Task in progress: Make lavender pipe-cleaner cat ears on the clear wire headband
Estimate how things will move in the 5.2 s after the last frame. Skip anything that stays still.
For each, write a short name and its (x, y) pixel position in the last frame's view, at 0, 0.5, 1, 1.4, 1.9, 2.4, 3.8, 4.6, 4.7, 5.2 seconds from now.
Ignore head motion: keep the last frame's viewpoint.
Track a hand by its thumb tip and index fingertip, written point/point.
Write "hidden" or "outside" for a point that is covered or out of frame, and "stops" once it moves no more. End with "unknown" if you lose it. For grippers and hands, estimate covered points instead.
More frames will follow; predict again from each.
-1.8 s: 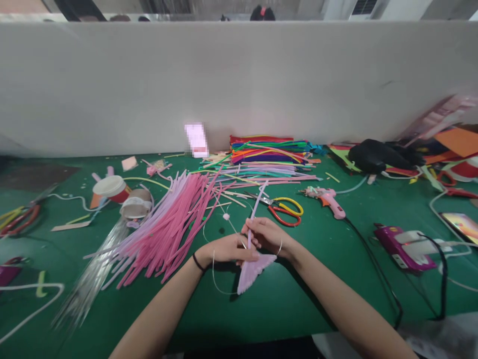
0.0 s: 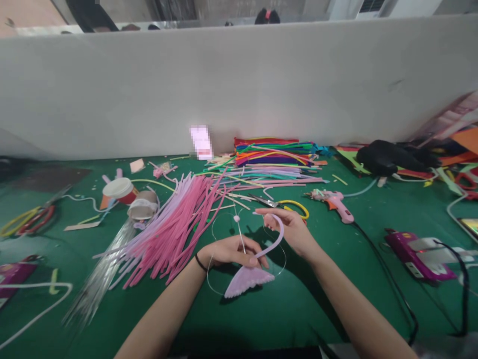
wire headband with lavender pipe-cleaner ear: (248, 278) (245, 285) (243, 290) (245, 270) (237, 231) (241, 227) (240, 222) (229, 217) stops
left hand: (259, 267)/(266, 267) (256, 276)/(266, 269) (252, 279)/(265, 275) (253, 256)/(258, 251) (242, 220)/(241, 215) (238, 212)/(243, 215) (254, 224)/(249, 212) (238, 212)/(238, 211) stops
right hand: (266, 216)/(256, 211) (266, 219)/(255, 204) (262, 213)/(250, 212) (267, 208)/(266, 210) (279, 202)/(275, 203) (259, 222)/(270, 215) (261, 221)/(273, 200) (251, 225)/(250, 223) (250, 225)/(251, 226) (250, 222)/(246, 218)

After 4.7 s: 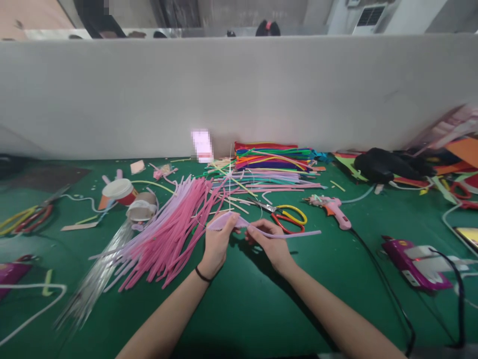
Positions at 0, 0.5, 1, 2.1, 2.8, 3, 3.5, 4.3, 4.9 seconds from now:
wire headband with lavender pipe-cleaner ear: (229, 221) (229, 221) (237, 215) (241, 221) (242, 220) (245, 223) (249, 233) (244, 223) (236, 217)
left hand: (238, 216)/(236, 215) (237, 214)/(238, 214) (231, 211)/(233, 212) (236, 215)/(239, 211) (236, 216)/(238, 212) (241, 219)/(245, 215) (250, 227)/(247, 222) (242, 219)/(240, 215) (237, 216)/(236, 210)
right hand: (248, 229)/(249, 230) (248, 226)/(244, 222) (256, 218)/(254, 216) (256, 222)/(252, 215) (255, 221)/(250, 217) (250, 235)/(249, 211) (257, 220)/(253, 218) (255, 225)/(258, 205) (250, 230)/(251, 224)

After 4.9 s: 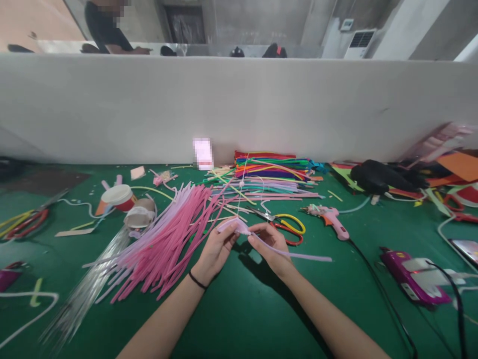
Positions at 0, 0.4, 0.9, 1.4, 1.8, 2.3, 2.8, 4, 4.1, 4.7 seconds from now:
wire headband with lavender pipe-cleaner ear: (236, 226) (233, 232) (227, 231) (227, 234) (238, 249) (245, 225) (249, 227) (244, 231) (242, 227) (241, 198)
left hand: (237, 225)/(236, 219) (239, 227)/(242, 224) (240, 226)/(241, 225) (241, 228)/(243, 224) (250, 244)/(251, 233) (243, 233)/(246, 222) (243, 232)/(244, 224) (239, 231)/(236, 231) (238, 229)/(234, 229) (247, 207)/(240, 211)
right hand: (250, 239)/(250, 233) (248, 240)/(249, 235) (246, 237)/(246, 233) (249, 235)/(247, 236) (250, 236)/(247, 236) (264, 222)/(262, 221) (262, 223)/(260, 219) (266, 224)/(267, 229) (272, 219)/(272, 223) (253, 194)/(252, 188)

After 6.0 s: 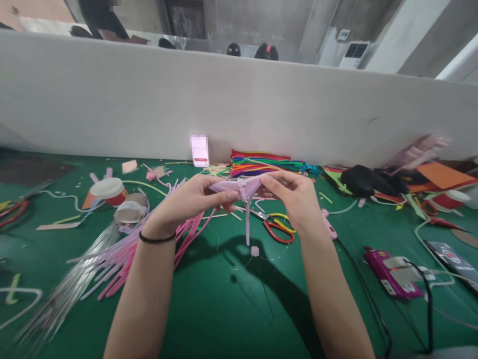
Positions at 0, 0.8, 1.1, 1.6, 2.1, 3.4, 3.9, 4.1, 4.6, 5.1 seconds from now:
wire headband with lavender pipe-cleaner ear: (242, 187) (233, 193) (237, 199) (236, 203) (239, 200) (243, 191) (215, 179) (208, 177) stops
left hand: (240, 195)/(239, 202) (229, 183)/(231, 191) (232, 193)/(233, 190) (234, 201)/(233, 195) (217, 183)/(219, 182) (223, 187)/(225, 188) (199, 174)/(216, 179) (196, 175)/(210, 176) (186, 178)/(207, 175) (188, 176)/(209, 174)
right hand: (263, 178)/(259, 177) (249, 185)/(248, 193) (248, 187)/(251, 197) (246, 196)/(249, 204) (249, 198)/(252, 202) (255, 188)/(256, 195) (229, 174)/(230, 182) (236, 181)/(234, 180) (243, 186)/(240, 186) (238, 186)/(236, 186)

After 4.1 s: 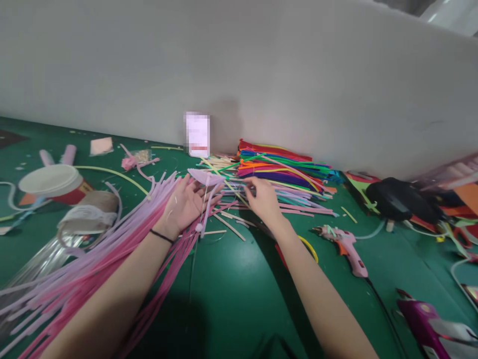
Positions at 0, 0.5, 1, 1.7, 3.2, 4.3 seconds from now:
wire headband with lavender pipe-cleaner ear: (207, 177) (200, 176) (203, 177) (214, 187) (248, 190) (262, 205)
left hand: (190, 174)/(209, 176) (174, 176)/(205, 174) (178, 173)/(209, 174) (183, 173)/(209, 170) (219, 173)/(228, 160) (247, 197)/(233, 204)
right hand: (244, 187)/(241, 183) (252, 194)/(249, 192) (247, 194)/(244, 193) (248, 195)/(246, 195) (289, 186)/(264, 207) (293, 198)/(284, 207)

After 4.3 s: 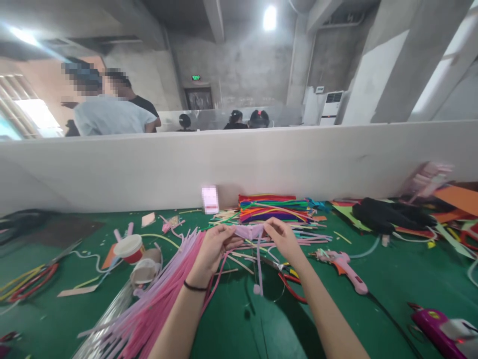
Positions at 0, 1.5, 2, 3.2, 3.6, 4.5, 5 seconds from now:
wire headband with lavender pipe-cleaner ear: (249, 232) (241, 229) (241, 235) (240, 213) (226, 223) (221, 257) (226, 259)
red and yellow handled scissors: (288, 276) (288, 276) (288, 276) (288, 276) (288, 276) (283, 281) (288, 286)
left hand: (239, 229)/(233, 235) (227, 227)/(222, 232) (230, 230)/(222, 234) (231, 228)/(240, 222) (231, 226)/(233, 222) (224, 261)/(223, 254) (230, 263)/(230, 256)
right hand: (264, 225)/(264, 233) (301, 263)/(277, 242) (258, 227)/(259, 231) (259, 243)/(256, 235) (290, 258)/(287, 254) (290, 292)/(285, 270) (274, 302)/(282, 274)

